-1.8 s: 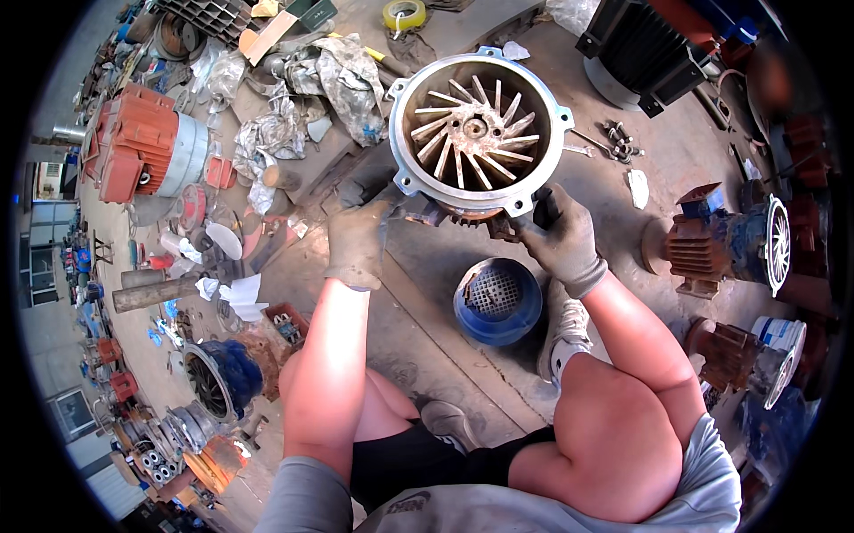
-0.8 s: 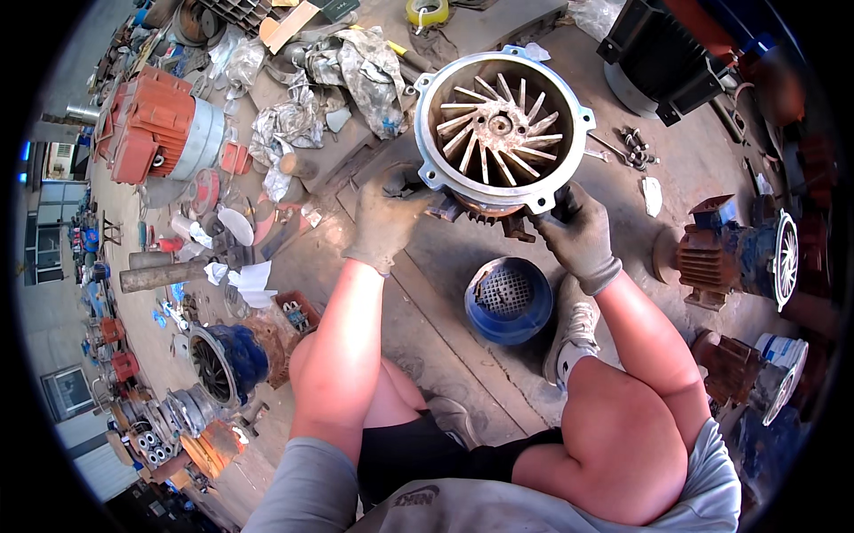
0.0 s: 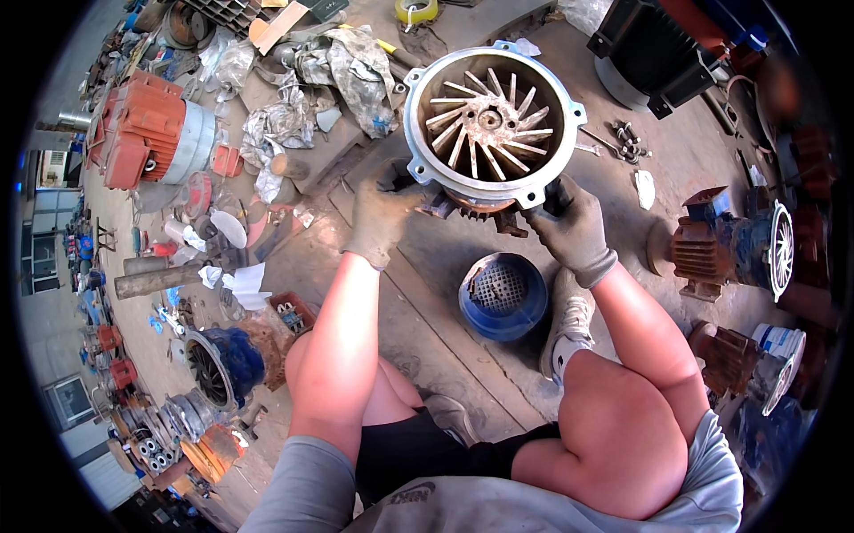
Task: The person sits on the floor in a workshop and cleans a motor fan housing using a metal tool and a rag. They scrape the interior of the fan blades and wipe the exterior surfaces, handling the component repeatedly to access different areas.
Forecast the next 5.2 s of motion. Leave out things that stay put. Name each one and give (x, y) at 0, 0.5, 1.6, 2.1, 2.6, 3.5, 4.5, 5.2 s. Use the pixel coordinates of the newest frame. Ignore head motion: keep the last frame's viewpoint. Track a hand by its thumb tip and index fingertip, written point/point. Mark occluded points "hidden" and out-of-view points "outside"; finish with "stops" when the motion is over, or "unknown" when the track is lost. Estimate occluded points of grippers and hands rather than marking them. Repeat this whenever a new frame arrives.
motor with open fan housing: (491, 129) (486, 130) (474, 132) (475, 132) (479, 133) (480, 132) (466, 134) (469, 134)

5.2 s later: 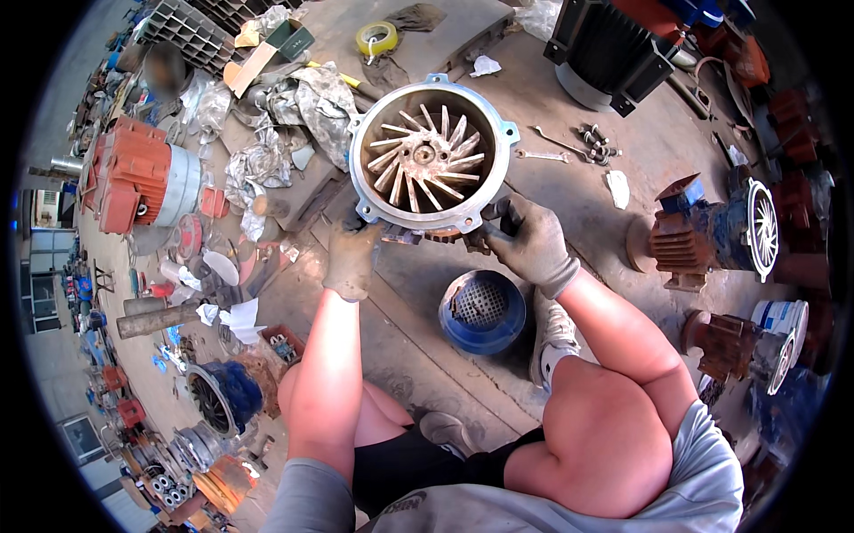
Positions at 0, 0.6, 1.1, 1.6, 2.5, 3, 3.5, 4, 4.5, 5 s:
motor with open fan housing: (428, 160) (428, 160) (428, 161) (423, 160) (436, 165) stops
left hand: (386, 223)/(374, 197) (387, 221)/(379, 197) (386, 217)/(379, 194) (382, 216)/(376, 195) (401, 147)/(371, 120) (425, 142)/(424, 87) (362, 263)/(340, 235) (475, 363)/(456, 330) (472, 347)/(455, 316) (423, 306)/(460, 302)
right hand: (477, 231)/(494, 223) (480, 233)/(496, 222) (481, 233)/(495, 222) (485, 232)/(493, 222) (530, 252)/(530, 244) (509, 183)/(509, 179) (530, 258)/(528, 248) (490, 266)/(486, 260) (503, 264)/(499, 257) (497, 267)/(498, 265)

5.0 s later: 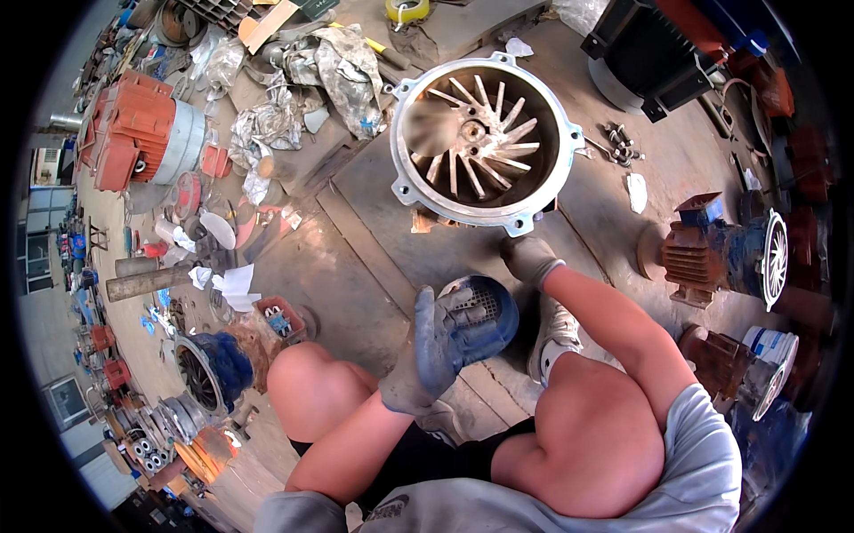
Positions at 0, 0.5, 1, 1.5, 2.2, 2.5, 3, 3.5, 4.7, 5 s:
left hand: (437, 293)/(473, 291) (462, 306)/(474, 298) (463, 304)/(476, 301) (461, 307)/(478, 300) (463, 306)/(479, 313) (456, 309)/(475, 312) (484, 337)/(490, 345) (476, 317)/(484, 312) (481, 325)/(488, 319) (470, 320)/(479, 311)
right hand: (507, 256)/(509, 253) (488, 318)/(478, 294) (491, 321)/(487, 295) (492, 313)/(480, 289) (499, 327)/(488, 301) (490, 336)/(481, 312) (491, 370)/(489, 332) (540, 171)/(540, 158) (530, 176)/(529, 155) (529, 179)/(530, 158)

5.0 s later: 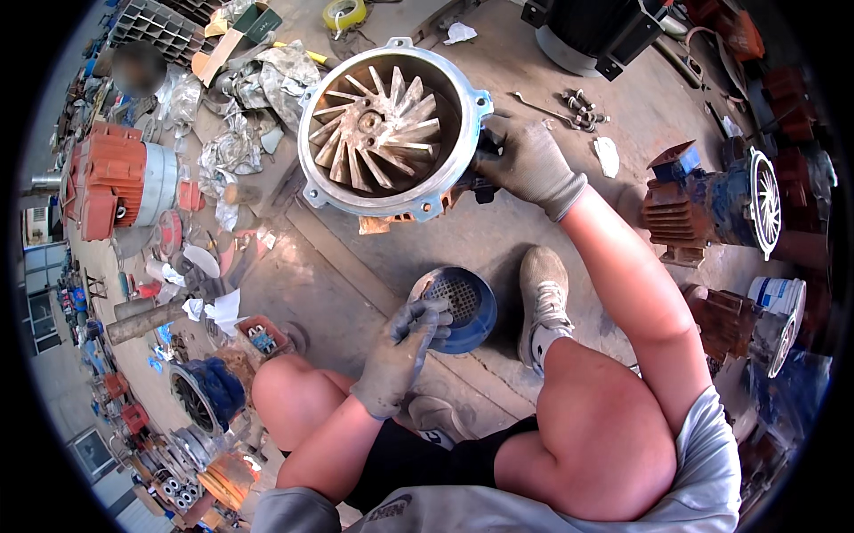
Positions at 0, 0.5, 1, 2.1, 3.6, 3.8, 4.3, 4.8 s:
left hand: (433, 314)/(444, 304) (435, 314)/(445, 304) (430, 312)/(418, 285) (394, 223)/(372, 212) (385, 222)/(368, 200) stops

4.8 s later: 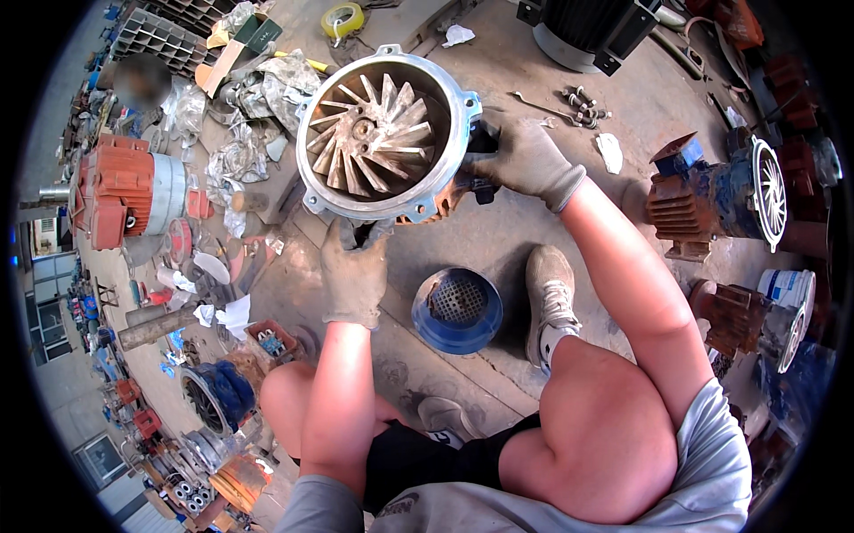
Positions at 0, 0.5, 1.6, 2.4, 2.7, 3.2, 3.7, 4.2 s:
motor with open fan housing: (387, 140) (384, 141) (391, 142) (414, 139) (414, 137) stops

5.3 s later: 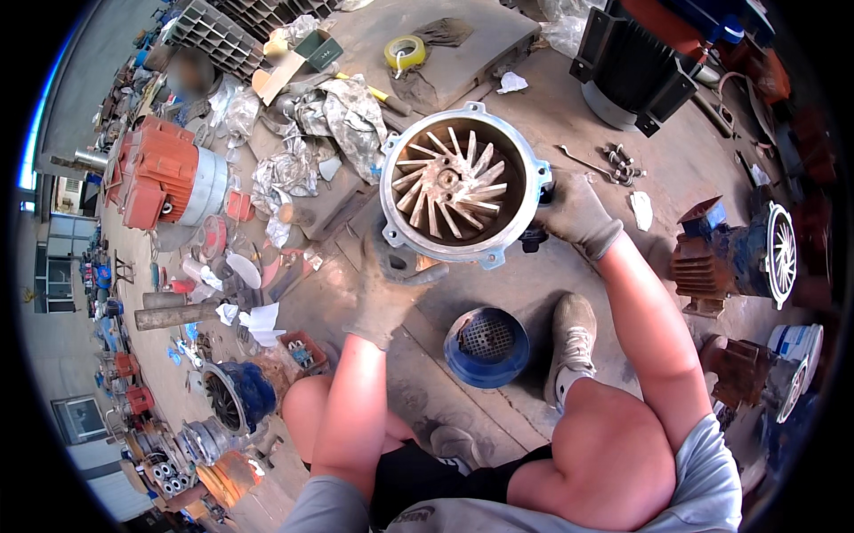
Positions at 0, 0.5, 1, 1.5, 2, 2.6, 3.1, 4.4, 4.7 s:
motor with open fan housing: (460, 187) (450, 187) (444, 189) (444, 182) (451, 183) (443, 184) (447, 184) (422, 186) (436, 185)
left hand: (446, 270)/(401, 221) (427, 255)/(422, 183) (454, 244)/(449, 177) (490, 259)/(428, 231) (434, 263)/(412, 230) (420, 254)/(397, 228) (422, 252)/(408, 229) (412, 249)/(396, 226) (419, 248)/(403, 224)
right hand: (522, 213)/(523, 193) (519, 207)/(519, 191) (526, 197)/(525, 177) (518, 261)/(538, 193) (520, 240)/(529, 228) (510, 242)/(525, 226) stops

